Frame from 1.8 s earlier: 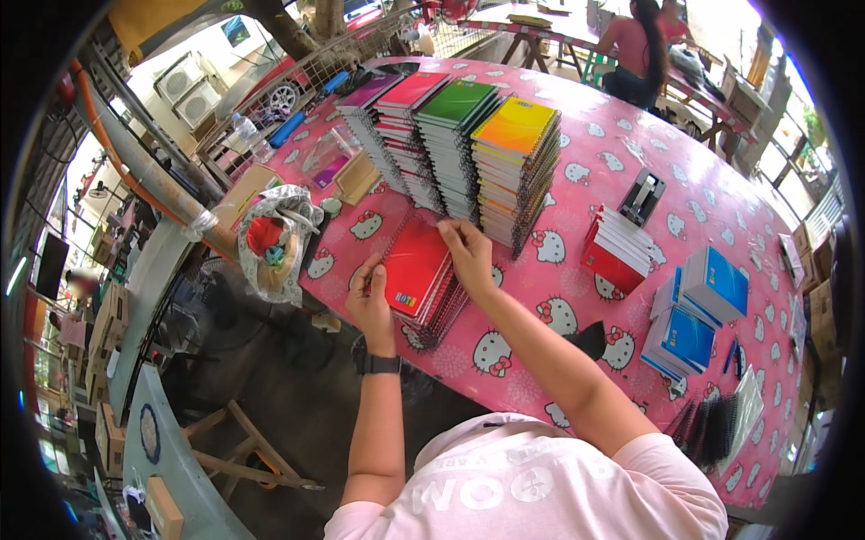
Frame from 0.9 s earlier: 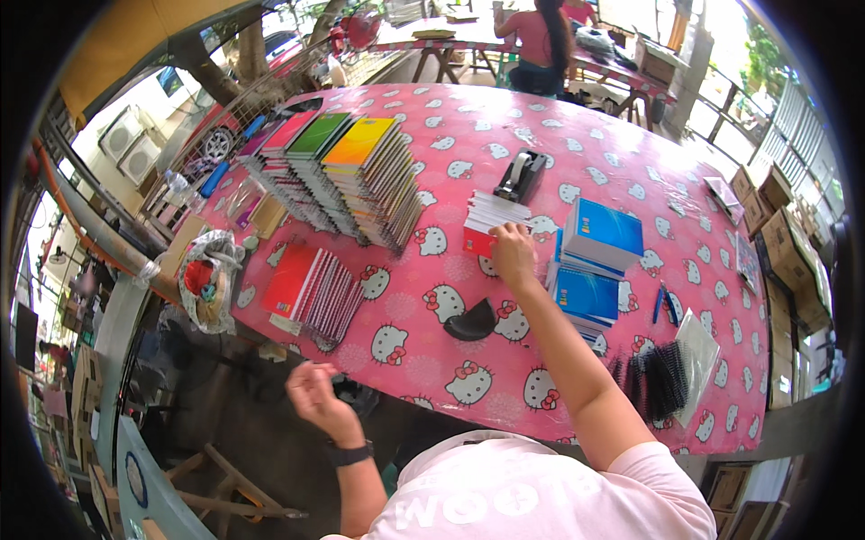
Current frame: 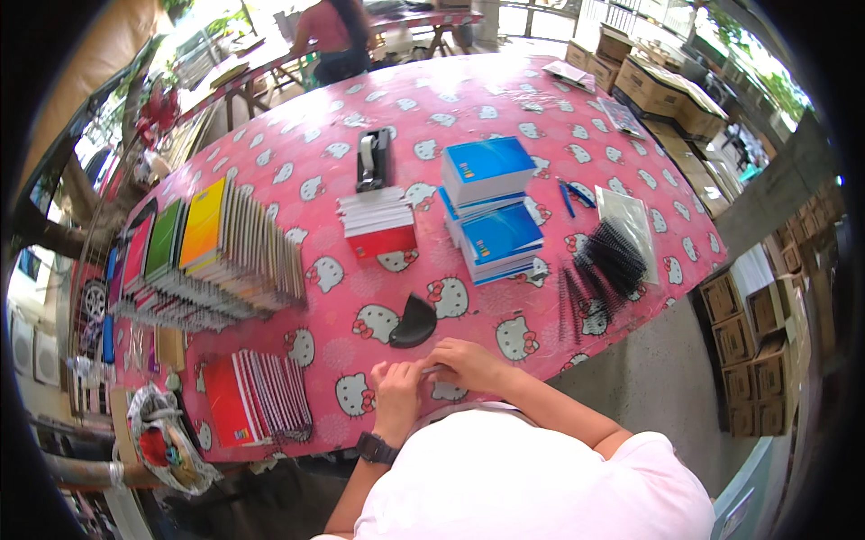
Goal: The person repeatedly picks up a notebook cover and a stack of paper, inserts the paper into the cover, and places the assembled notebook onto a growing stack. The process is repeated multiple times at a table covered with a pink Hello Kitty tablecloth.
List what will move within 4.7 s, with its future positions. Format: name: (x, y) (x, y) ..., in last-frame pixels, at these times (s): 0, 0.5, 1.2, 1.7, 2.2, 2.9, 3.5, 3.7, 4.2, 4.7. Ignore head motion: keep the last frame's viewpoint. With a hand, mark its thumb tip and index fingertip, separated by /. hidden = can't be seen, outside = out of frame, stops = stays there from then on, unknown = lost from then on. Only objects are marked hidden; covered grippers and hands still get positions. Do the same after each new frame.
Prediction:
red notebook: (424, 371) (418, 362) (424, 357) (432, 366) (402, 385) (401, 378) (402, 383) (398, 384) stops
black curved binding pad: (414, 323) (414, 323) (414, 323) (414, 323) (414, 323) (414, 323) (414, 323) (410, 328) (428, 340) (423, 361)
black spiral coil: hidden (573, 309) (483, 321) (468, 355) (438, 378) (433, 366) (448, 373) (445, 376) (443, 382) (441, 382)
left hand: (417, 381)/(424, 362) (417, 365)/(412, 359) (424, 360)/(422, 350) (429, 369)/(432, 358) (406, 383)/(406, 376) (412, 378)/(408, 368) (427, 379)/(421, 369) (424, 382)/(418, 370) (412, 382)/(401, 368) (403, 389)/(397, 373)
right hand: (438, 375)/(432, 360) (563, 280)/(571, 278) (484, 320)/(466, 304) (455, 355)/(443, 344) (430, 379)/(419, 372) (426, 374)/(412, 355) (419, 343)/(419, 316) (416, 350)/(414, 307) (441, 348)/(423, 341) (438, 362)/(422, 362)

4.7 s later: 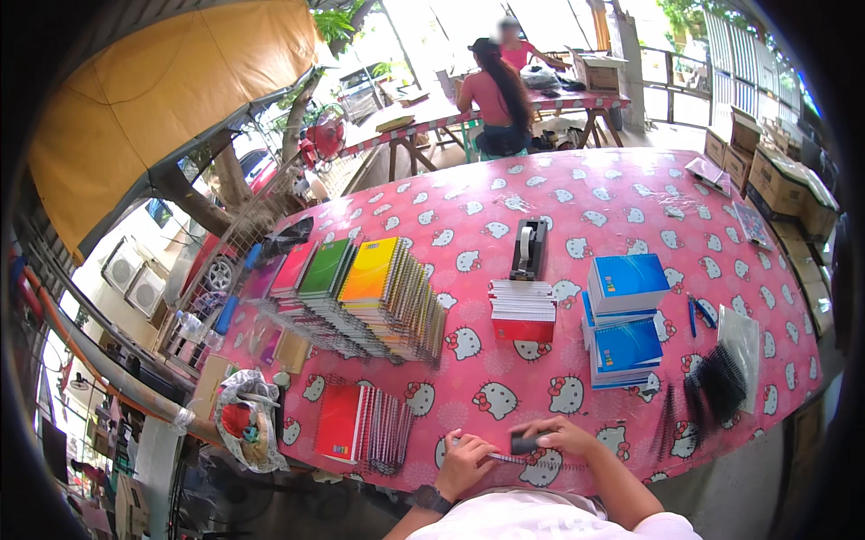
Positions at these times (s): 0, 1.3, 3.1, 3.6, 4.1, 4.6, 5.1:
red notebook: (491, 455) (480, 447) (432, 441) (392, 443) (345, 418) stops
red notebook: (523, 331) (523, 331) (523, 331) (523, 331) (523, 331) (524, 330) (470, 394)
black curved binding pad: (526, 441) (494, 441) (528, 405) stops
black spiral coil: (532, 463) (512, 455) (432, 438) (424, 465) (364, 424) (358, 417) (358, 417)
left hand: (497, 460)/(497, 445) (470, 448)/(474, 433) (445, 435)/(437, 427) (393, 437)/(358, 417) (316, 430)/(322, 418) (273, 464)/(265, 451) (471, 425)/(466, 396)
right hand: (537, 445)/(523, 442) (502, 447)/(495, 433) (438, 443)/(457, 425) (393, 409)/(398, 402) (350, 390)/(351, 379) (501, 336)/(498, 327) (482, 390)/(478, 383)

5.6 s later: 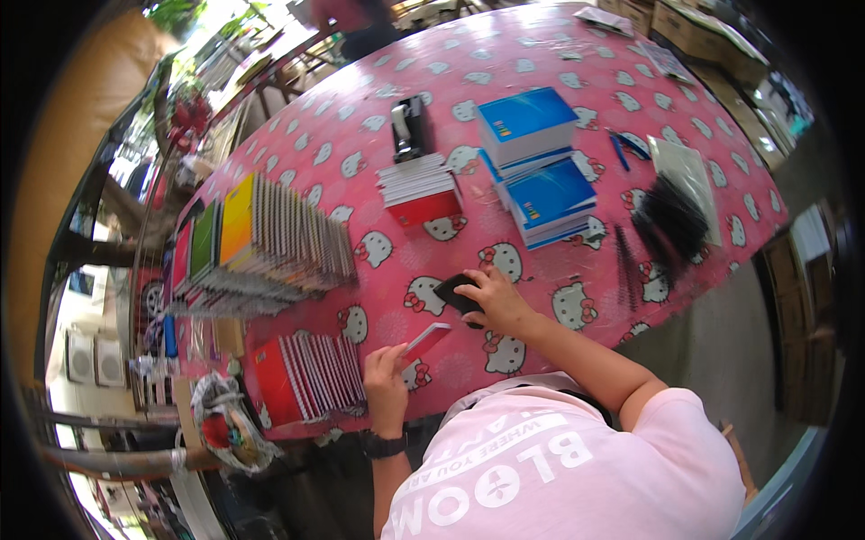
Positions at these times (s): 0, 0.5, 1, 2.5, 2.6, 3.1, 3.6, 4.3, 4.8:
red notebook: (422, 346) (445, 343) (432, 345) (441, 354) (439, 353) (437, 354) (436, 354) (453, 361) (452, 359)
black curved binding pad: (459, 296) (497, 302) (532, 290) stops
black spiral coil: hidden hidden (619, 263) (474, 340) (473, 338) (489, 354) (520, 342) (481, 343) (478, 344)
left hand: (399, 363)/(405, 343) (415, 357)/(421, 337) (427, 347)/(425, 340) (455, 346)/(444, 340) (454, 345)/(443, 340) (451, 345)/(440, 340) (452, 345)/(441, 340) (464, 351)/(454, 345) (462, 352)/(452, 344)
right hand: (464, 315)/(458, 294) (512, 292)/(510, 279) (605, 216)/(611, 212) (466, 339)/(461, 337) (466, 339)/(462, 332) (501, 379)/(491, 377) (527, 359)/(516, 350) (483, 340)/(467, 339) (477, 345)/(466, 341)

